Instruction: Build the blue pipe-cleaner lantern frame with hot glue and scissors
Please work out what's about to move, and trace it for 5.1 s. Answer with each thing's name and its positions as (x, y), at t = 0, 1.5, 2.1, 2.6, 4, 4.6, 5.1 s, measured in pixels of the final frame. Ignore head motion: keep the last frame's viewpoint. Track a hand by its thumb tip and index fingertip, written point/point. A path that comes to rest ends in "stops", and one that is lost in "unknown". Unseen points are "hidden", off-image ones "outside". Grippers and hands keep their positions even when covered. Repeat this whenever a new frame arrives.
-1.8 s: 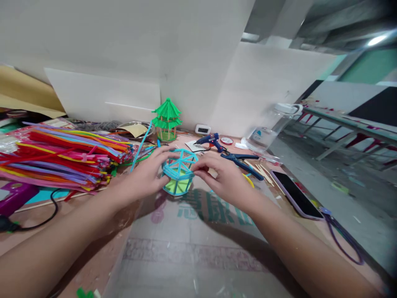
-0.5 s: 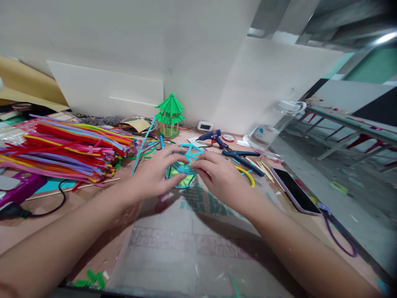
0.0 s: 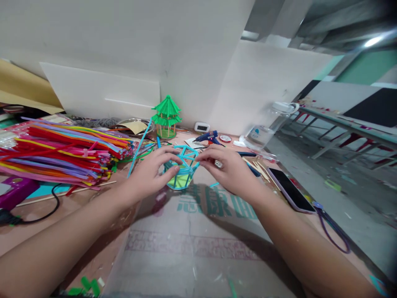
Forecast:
red and yellow handled scissors: hidden (226, 173) (239, 155) (210, 186) (209, 188) (229, 163) (227, 174)
left hand: (180, 166)/(182, 166) (177, 162)/(176, 162) (178, 160)/(176, 165) (174, 163)/(177, 163) (178, 170)/(181, 172) (173, 154)/(175, 153) (175, 158)/(175, 161)
right hand: (199, 161)/(193, 164) (231, 168)/(228, 163) (233, 164)/(233, 148) (200, 191)/(201, 172) (196, 196)/(197, 178) (220, 169)/(223, 157) (225, 163)/(222, 158)

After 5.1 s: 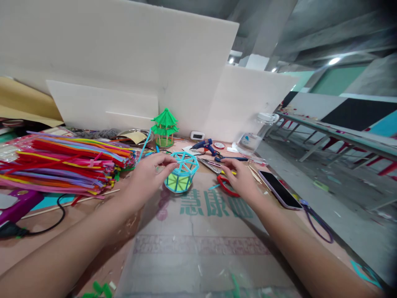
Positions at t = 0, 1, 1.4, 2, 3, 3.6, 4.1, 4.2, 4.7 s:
red and yellow handled scissors: (223, 178) (233, 174) stops
left hand: (178, 164)/(177, 167) (179, 170)/(179, 167) (177, 173)/(178, 169) (178, 173)/(181, 173) (179, 174)/(181, 169) (176, 175)/(181, 173) stops
right hand: (220, 168)/(218, 164) (190, 165)/(190, 169) (191, 168)/(191, 172) (188, 168)/(187, 170) (189, 170)/(187, 171) (190, 168)/(188, 169) (190, 168)/(189, 170) (190, 168)/(189, 170) (193, 166)/(191, 167)

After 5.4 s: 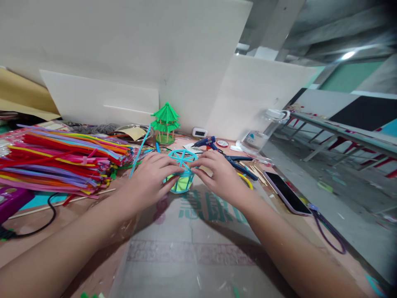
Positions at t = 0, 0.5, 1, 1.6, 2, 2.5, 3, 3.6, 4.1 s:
blue lantern frame with green base: (182, 171) (182, 171) (182, 171) (182, 171) (182, 171) (181, 171) (181, 170) (182, 164) (180, 162)
dark blue hot glue gun: (207, 142) (207, 142) (207, 142) (207, 142) (207, 142) (207, 142) (207, 143) (222, 136) (216, 153)
left hand: (178, 176)/(184, 173) (179, 176)/(184, 169) (179, 177)/(186, 167) (179, 176)/(183, 170) (178, 176)/(183, 169) (180, 181)/(172, 144) (182, 185)/(175, 152) (181, 181)/(174, 156) (176, 178)/(168, 155)
right hand: (192, 169)/(189, 168) (194, 166)/(191, 165) (185, 171)/(184, 171) (193, 163)/(188, 164) (187, 171)/(184, 170) (211, 166)/(210, 171) (213, 151)/(215, 144) (216, 145)/(218, 150) (211, 164)/(212, 168)

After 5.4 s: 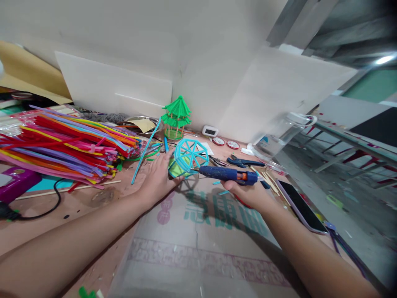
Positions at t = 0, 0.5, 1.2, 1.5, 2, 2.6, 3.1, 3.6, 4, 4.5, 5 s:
dark blue hot glue gun: (226, 174) (225, 175) (226, 175) (226, 176) (227, 181) (237, 168) stops
right hand: (220, 184)/(224, 185) (219, 188)/(228, 188) (221, 188)/(229, 187) (216, 189)/(228, 188) (222, 198)/(229, 192) (233, 175)/(226, 182) (227, 175)/(234, 178) (223, 176)/(225, 173) (221, 177)/(226, 174) (226, 177)/(225, 182) (230, 178)/(227, 182)

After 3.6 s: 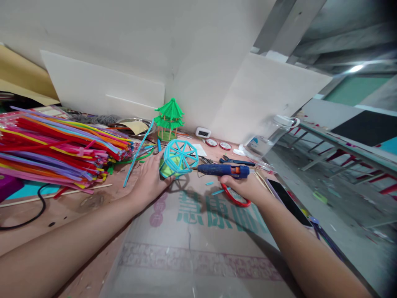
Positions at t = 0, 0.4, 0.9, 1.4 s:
right hand: (214, 176)/(217, 174) (212, 177)/(218, 175) (217, 177)/(217, 182) (220, 178)/(218, 182)

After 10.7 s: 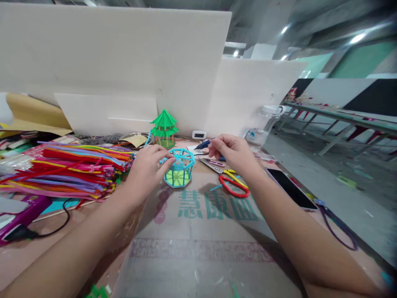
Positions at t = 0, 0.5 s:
right hand: (209, 139)/(210, 150) (195, 158)/(187, 154)

